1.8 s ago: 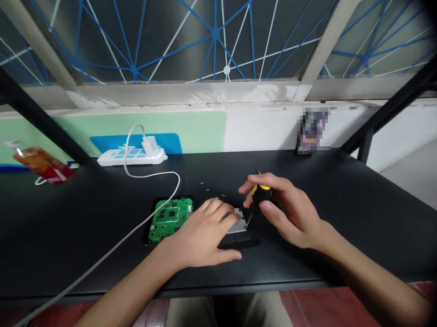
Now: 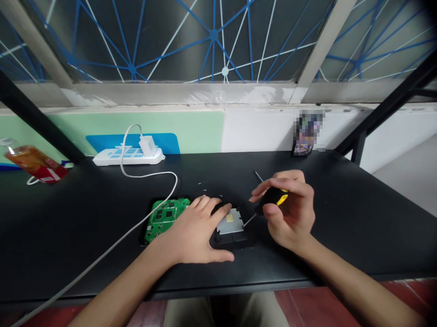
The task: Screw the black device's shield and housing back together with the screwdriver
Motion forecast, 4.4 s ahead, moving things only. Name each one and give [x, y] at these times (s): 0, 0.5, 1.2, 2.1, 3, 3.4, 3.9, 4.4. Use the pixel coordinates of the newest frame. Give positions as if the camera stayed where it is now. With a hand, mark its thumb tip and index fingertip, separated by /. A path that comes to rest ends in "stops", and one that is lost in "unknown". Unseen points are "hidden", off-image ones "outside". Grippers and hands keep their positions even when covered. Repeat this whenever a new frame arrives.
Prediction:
black and yellow screwdriver: [269, 200] [262, 192] [261, 189] [269, 199] [267, 203] [265, 195] [261, 189] [267, 200]
right hand: [260, 203]/[271, 180] [270, 195]/[269, 166] [257, 195]/[265, 166] [253, 201]/[267, 184] [258, 206]/[271, 185] [253, 198]/[266, 174] [261, 195]/[268, 164] [253, 205]/[266, 184]

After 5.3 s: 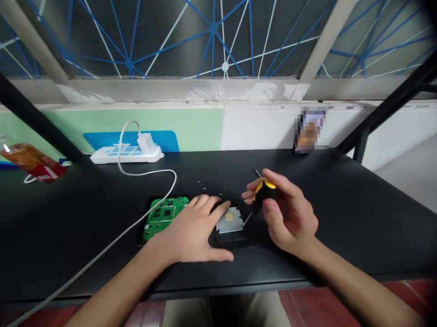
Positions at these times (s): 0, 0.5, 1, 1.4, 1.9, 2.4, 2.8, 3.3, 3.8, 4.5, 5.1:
black and yellow screwdriver: [262, 194] [265, 199] [266, 199] [266, 195] [265, 196] [265, 196] [265, 197] [264, 197] [266, 198] [268, 166] [236, 174]
left hand: [236, 259]/[233, 204] [236, 260]/[232, 204] [235, 260]/[231, 204] [235, 259]/[232, 204] [235, 259]/[231, 204] [234, 260]/[232, 205] [234, 259]/[232, 205] [234, 260]/[233, 205] [230, 258]/[230, 204] [201, 187]/[206, 182] [197, 193]/[203, 184]
right hand: [262, 204]/[266, 174] [273, 205]/[269, 181] [271, 206]/[270, 178] [255, 200]/[268, 176] [264, 201]/[273, 171] [252, 203]/[263, 178] [252, 201]/[265, 178] [250, 202]/[264, 178] [258, 204]/[267, 179] [267, 168]/[284, 147] [237, 178]/[243, 163]

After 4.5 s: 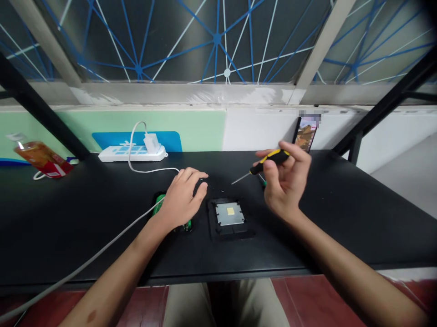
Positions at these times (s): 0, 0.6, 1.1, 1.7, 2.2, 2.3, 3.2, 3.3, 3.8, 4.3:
black and yellow screwdriver: [266, 163] [237, 171] [237, 172] [249, 175] [245, 179] [246, 179] [246, 179] [246, 179] [247, 179] [250, 178]
left hand: [205, 183]/[209, 179] [200, 189]/[206, 182] [200, 192]/[206, 189] [203, 193]/[213, 191] [206, 197]/[215, 198] [206, 198]/[215, 198] [208, 199]/[214, 206] [208, 201]/[213, 211] [209, 207]/[218, 219] [211, 209]/[219, 220]
right hand: [265, 164]/[280, 145] [238, 175]/[244, 160] [236, 176]/[241, 162] [254, 168]/[255, 159] [250, 169]/[251, 161] [250, 170]/[250, 162] [250, 170]/[251, 163] [250, 170]/[250, 162] [250, 170]/[250, 162] [254, 168]/[255, 160]

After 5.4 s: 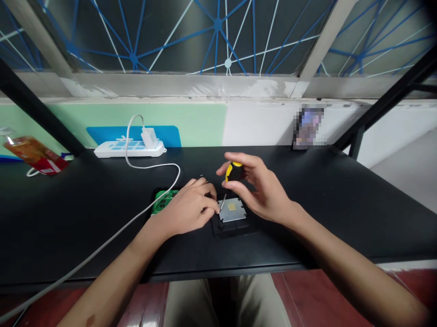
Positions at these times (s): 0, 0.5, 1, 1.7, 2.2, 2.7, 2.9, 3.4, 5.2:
black and yellow screwdriver: [232, 175] [231, 184] [231, 185] [238, 192] [235, 190] [236, 177] [239, 190] [233, 177] [230, 186]
left hand: [212, 205]/[219, 216] [228, 232]/[232, 195] [229, 244]/[230, 201] [230, 245]/[237, 192] unknown
right hand: [228, 187]/[224, 156] [222, 194]/[219, 168] [221, 192]/[218, 167] [231, 201]/[228, 177] [221, 195]/[224, 173] [233, 184]/[236, 154] [224, 193]/[229, 172] [232, 185]/[235, 155] [232, 193]/[231, 168]

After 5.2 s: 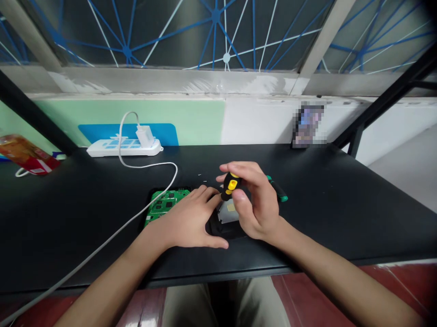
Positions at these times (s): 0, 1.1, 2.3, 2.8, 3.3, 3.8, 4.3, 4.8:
black and yellow screwdriver: [229, 187] [231, 187] [231, 186] [231, 187] [243, 183] [250, 169] [251, 170] hidden
right hand: [232, 195]/[230, 168] [232, 194]/[230, 173] [226, 189]/[224, 169] [221, 189]/[222, 172] [234, 183]/[243, 158] [241, 167]/[242, 158] [245, 169]/[247, 162] [237, 164]/[238, 166]

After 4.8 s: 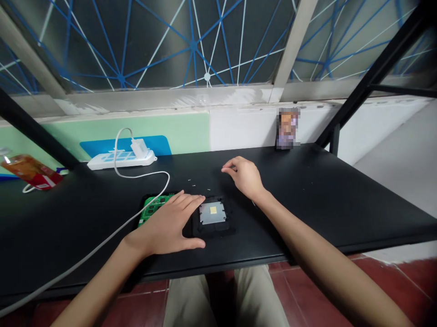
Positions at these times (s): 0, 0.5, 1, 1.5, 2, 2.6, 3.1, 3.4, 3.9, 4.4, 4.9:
black cover with metal shield: [213, 215] [226, 217] [241, 216] stops
black housing with green circuit board: [158, 212] [158, 212] [158, 212] [162, 212] [178, 218] [203, 211] stops
left hand: [206, 245]/[208, 200] [223, 246]/[222, 201] [234, 237]/[226, 192] [173, 233]/[173, 184] [187, 242]/[187, 189] [216, 234]/[211, 183] [198, 231]/[198, 185] [197, 240]/[198, 186] stops
right hand: [224, 168]/[225, 170] [219, 171]/[228, 173] [224, 170]/[223, 171] [221, 165]/[224, 172] [225, 160]/[223, 171] [224, 161]/[221, 171] [217, 168]/[220, 175] [214, 173]/[216, 176] [217, 208]/[218, 196] [225, 233]/[218, 206] [226, 232]/[218, 205]

